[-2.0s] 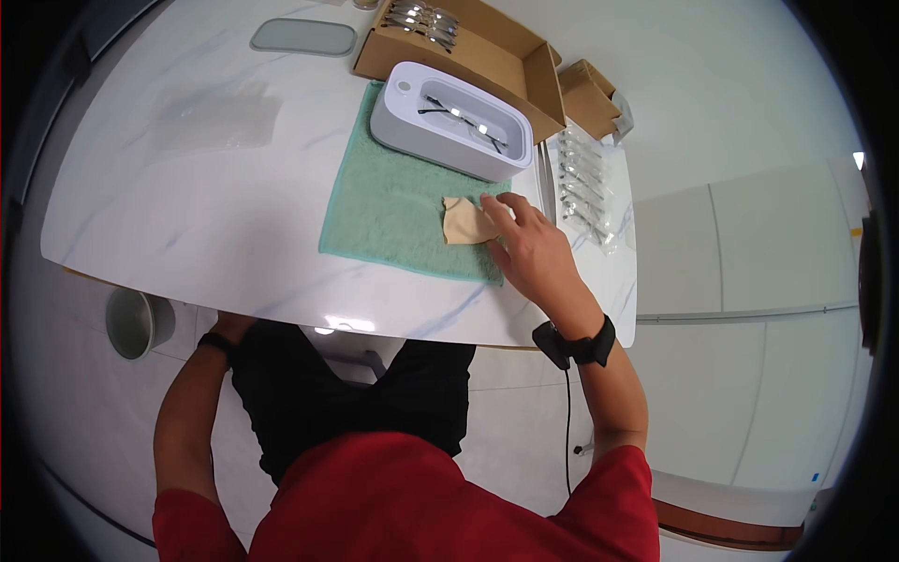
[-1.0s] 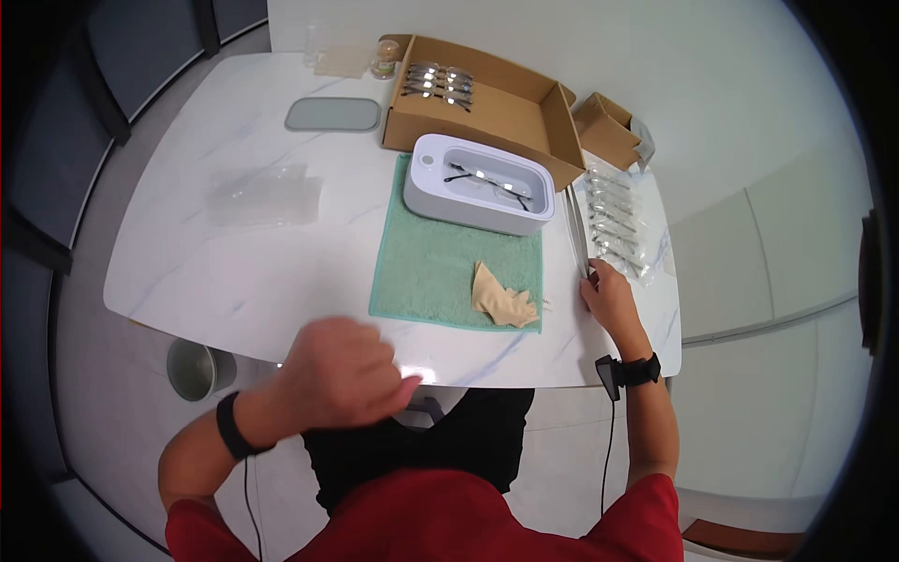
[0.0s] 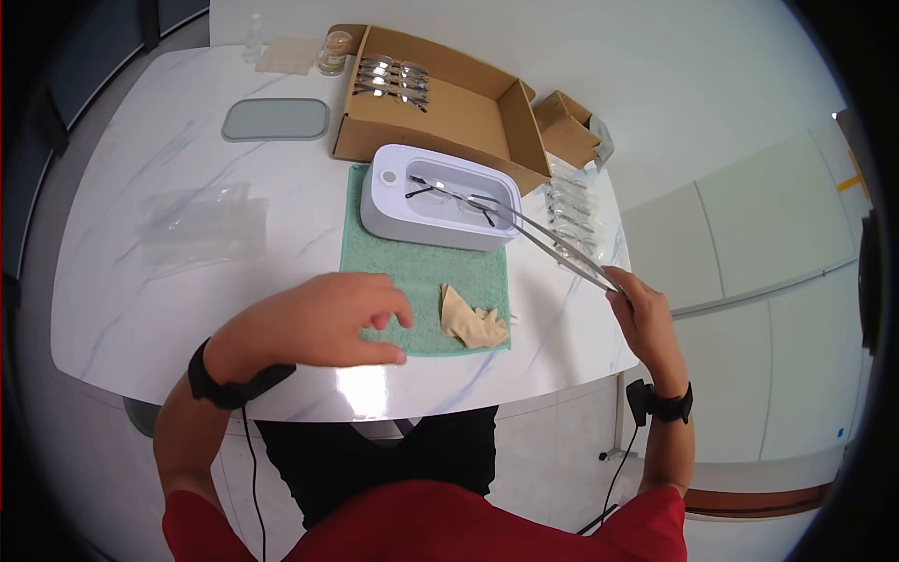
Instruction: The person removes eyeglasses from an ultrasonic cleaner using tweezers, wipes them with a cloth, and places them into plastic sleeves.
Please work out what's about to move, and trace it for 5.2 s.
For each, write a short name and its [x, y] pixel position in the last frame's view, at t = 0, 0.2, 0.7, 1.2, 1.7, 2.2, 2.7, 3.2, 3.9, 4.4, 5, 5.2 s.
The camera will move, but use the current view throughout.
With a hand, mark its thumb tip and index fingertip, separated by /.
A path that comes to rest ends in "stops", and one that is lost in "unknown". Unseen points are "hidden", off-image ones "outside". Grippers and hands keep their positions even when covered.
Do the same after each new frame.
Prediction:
long metal tweezers: [549, 243] [538, 237] [546, 229] [558, 225] [545, 309] [554, 309] [521, 127] [464, 101] [465, 103] [554, 146] [538, 224] [549, 225]
thin dark-framed eyeglasses: [454, 197] [454, 197] [463, 187] [476, 171] [454, 271] [442, 271] stops
thin dark-framed eyeglasses: [391, 96] [391, 96] [391, 96] [391, 96] [391, 96] [391, 96] [391, 96] [391, 96] [396, 92] [462, 105] [453, 195] [454, 193]
left hand: [399, 362]/[397, 332] [424, 395]/[439, 357] [424, 389]/[444, 342] [420, 404]/[421, 367] [406, 398]/[415, 379] [409, 400]/[419, 376] [415, 408]/[422, 377] [416, 397]/[423, 379] stops
right hand: [611, 295]/[608, 269] [604, 282]/[600, 260] [610, 278]/[608, 259] [621, 283]/[621, 261] [611, 345]/[605, 321] [626, 346]/[623, 324] [590, 184]/[590, 162] [514, 124]/[509, 109] [519, 130]/[513, 116] [623, 202]/[618, 178] [613, 268]/[605, 242] [622, 272]/[618, 249]

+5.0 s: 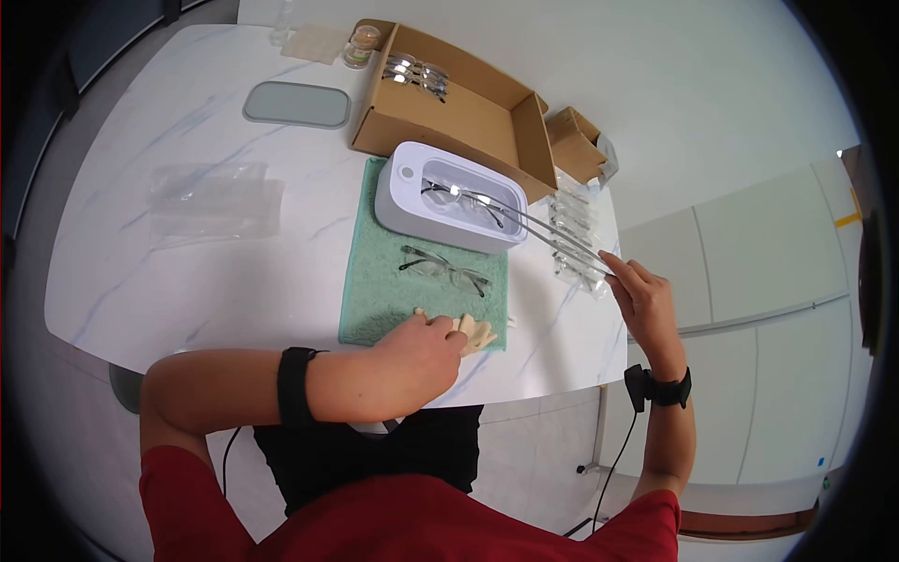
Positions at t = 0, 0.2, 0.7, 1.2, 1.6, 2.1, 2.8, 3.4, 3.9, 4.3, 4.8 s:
long metal tweezers: [544, 232] [550, 233] [567, 272] [558, 239] stops
beige cleaning cloth: [472, 333] [472, 333] [472, 333] [472, 333] [472, 333] [454, 326] [477, 323] [513, 249] [525, 255] [520, 256] [513, 254]
left hand: [411, 387]/[428, 367] [418, 384]/[425, 367] [414, 381]/[428, 365] [418, 379]/[428, 364] [419, 380]/[429, 363] [421, 386]/[430, 359] [447, 380]/[450, 351] [402, 326]/[401, 313] [405, 295]/[436, 263] [408, 295]/[443, 264] [419, 298]/[420, 282]
right hand: [610, 280]/[605, 254] [618, 284]/[616, 262] [598, 329]/[599, 311] [545, 289]/[547, 277] [540, 292]/[555, 269] [459, 352]/[462, 319] [472, 331]/[480, 318] [516, 249]/[523, 247] [529, 256]/[536, 255] [522, 257]/[530, 254] [517, 253]/[523, 251]

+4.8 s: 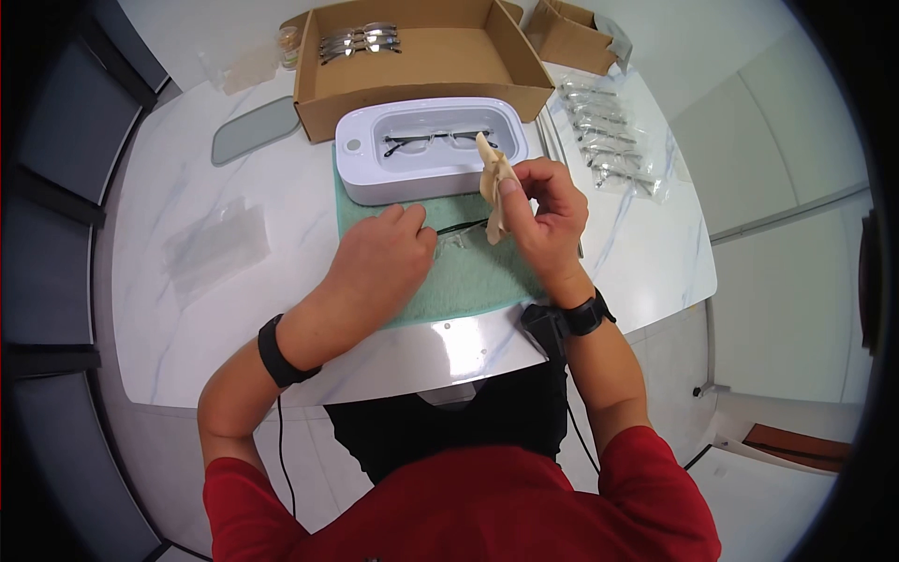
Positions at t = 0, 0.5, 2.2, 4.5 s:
left hand: [421, 267]/[412, 251] [416, 262]/[419, 256] [431, 251]/[426, 244] [444, 264]/[437, 256]

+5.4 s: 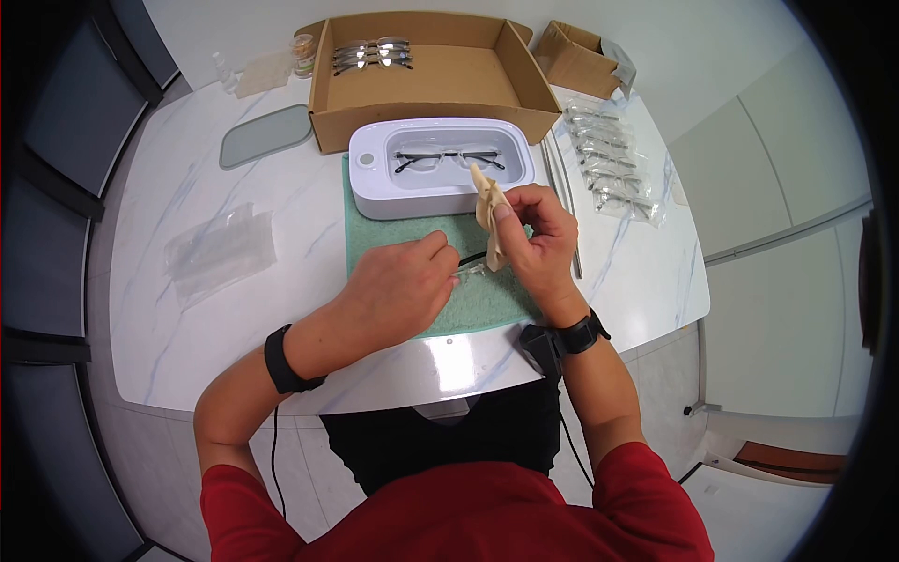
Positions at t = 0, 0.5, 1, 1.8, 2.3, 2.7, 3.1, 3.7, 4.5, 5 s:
beige cleaning cloth: [489, 215] [487, 215] [486, 216] [483, 217] [481, 219] [479, 220] hidden hidden [468, 228] [461, 231]

